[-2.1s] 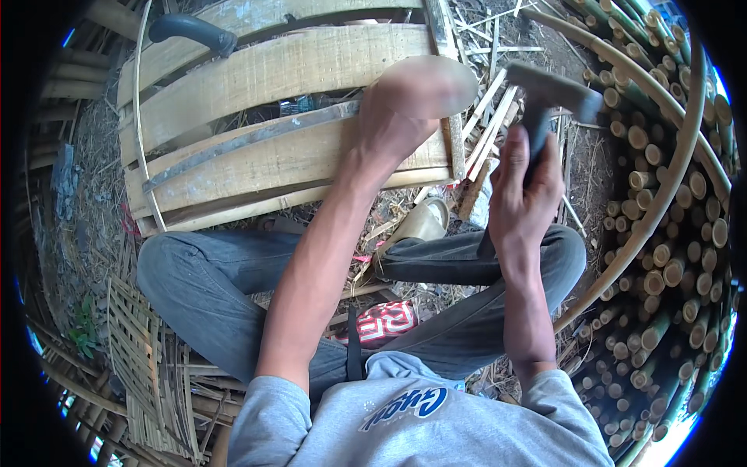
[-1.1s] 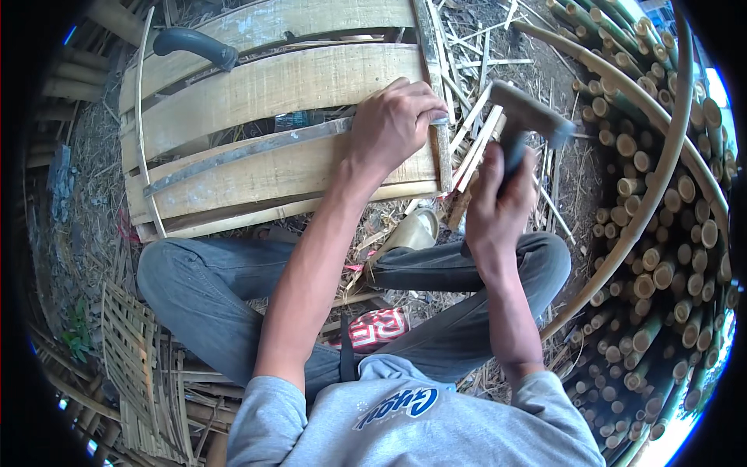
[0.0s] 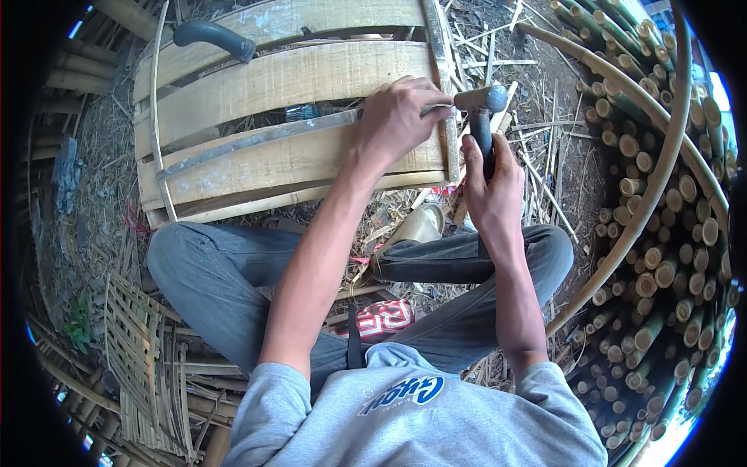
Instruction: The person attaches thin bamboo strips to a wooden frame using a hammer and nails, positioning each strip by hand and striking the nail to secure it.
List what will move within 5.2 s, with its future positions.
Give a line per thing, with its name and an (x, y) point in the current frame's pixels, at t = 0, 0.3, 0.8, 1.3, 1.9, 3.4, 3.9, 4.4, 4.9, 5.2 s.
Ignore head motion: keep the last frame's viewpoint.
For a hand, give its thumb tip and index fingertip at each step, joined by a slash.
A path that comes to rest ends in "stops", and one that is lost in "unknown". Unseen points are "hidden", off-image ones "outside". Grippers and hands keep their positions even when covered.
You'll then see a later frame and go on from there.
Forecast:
right hand: (468, 142)/(474, 154) (469, 141)/(477, 146) (475, 135)/(480, 143) (488, 141)/(489, 145) (494, 138)/(486, 147) (484, 157)/(475, 173) (505, 161)/(494, 183) (497, 159)/(489, 182) (503, 156)/(491, 184) (488, 155)/(479, 185)

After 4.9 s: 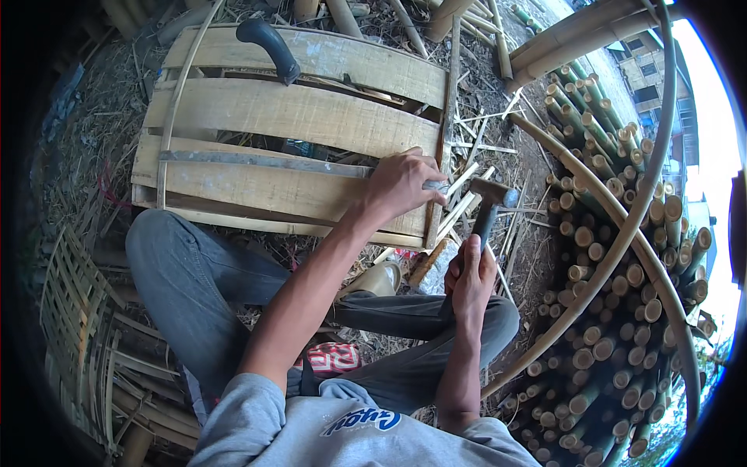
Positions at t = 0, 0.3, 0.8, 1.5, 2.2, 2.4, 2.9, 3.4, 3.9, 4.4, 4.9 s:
left hand: (444, 196)/(439, 184) (450, 194)/(443, 184) (447, 191)/(440, 183) (446, 188)/(442, 183) (446, 190)/(440, 184) (447, 189)/(441, 184) (446, 189)/(442, 183) (445, 190)/(440, 185) (445, 184)/(439, 169) (430, 172)/(412, 172) (432, 172)/(418, 171)
right hand: (478, 235)/(462, 256) (466, 232)/(451, 255) (466, 229)/(448, 248) (466, 228)/(460, 238) (459, 237)/(477, 220) (460, 237)/(465, 226) (469, 241)/(481, 219) (457, 242)/(477, 217) (460, 237)/(478, 213) (464, 236)/(458, 229) (459, 235)/(447, 244)

